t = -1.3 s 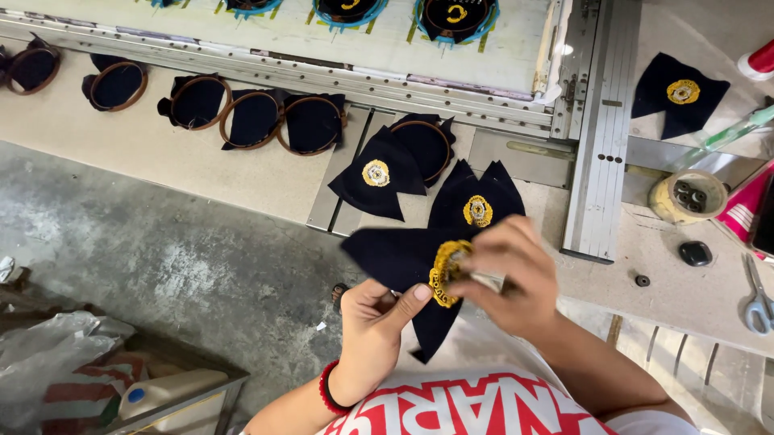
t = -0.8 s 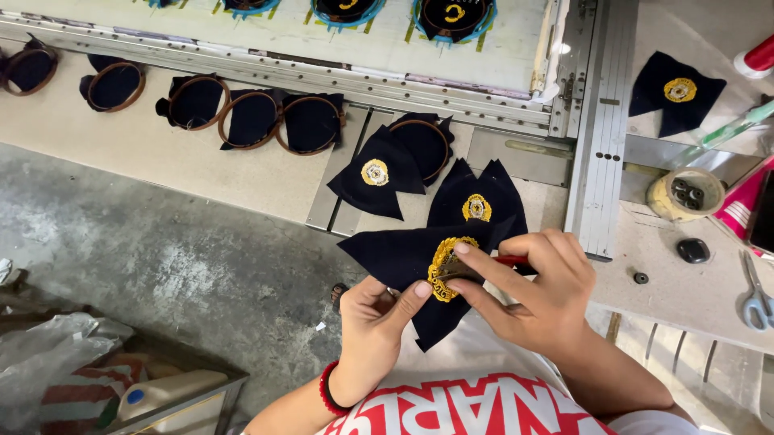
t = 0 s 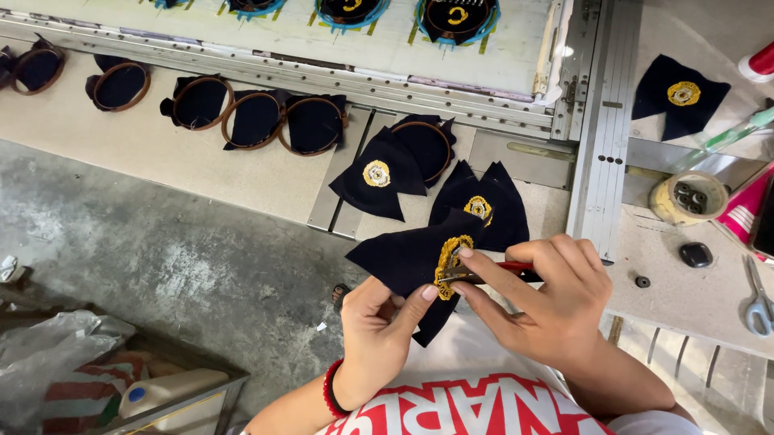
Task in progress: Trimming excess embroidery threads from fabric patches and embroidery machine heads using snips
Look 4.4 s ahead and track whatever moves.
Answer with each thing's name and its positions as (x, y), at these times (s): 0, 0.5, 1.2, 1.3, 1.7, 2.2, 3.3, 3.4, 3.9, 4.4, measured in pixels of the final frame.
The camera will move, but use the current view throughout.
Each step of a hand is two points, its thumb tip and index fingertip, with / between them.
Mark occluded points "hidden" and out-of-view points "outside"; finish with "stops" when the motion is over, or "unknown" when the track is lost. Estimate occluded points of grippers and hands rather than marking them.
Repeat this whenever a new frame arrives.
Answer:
navy fabric patch with gold emblem: (423, 266) (423, 264) (425, 256) (425, 258) (422, 261) (423, 263) (412, 256) (412, 252) (439, 249) (448, 297)
red and black thread snips: (490, 273) (489, 268) (471, 256) (472, 260) (467, 259) (470, 266) (476, 327) (472, 326) (493, 350) (483, 261)
left hand: (430, 289)/(414, 307) (429, 286)/(415, 302) (427, 278)/(426, 276) (427, 279)/(424, 282) (424, 282)/(425, 273) (425, 284)/(421, 288) (437, 287)/(418, 294) (436, 289)/(405, 308) (419, 261)/(412, 265) (424, 270)/(437, 271)
right hand: (456, 274)/(466, 254) (457, 269)/(467, 252) (446, 269)/(454, 245) (447, 269)/(454, 243) (445, 272)/(453, 248) (449, 275)/(458, 249) (451, 272)/(450, 269) (453, 272)/(453, 275) (457, 344)/(460, 347) (470, 273)/(459, 250)

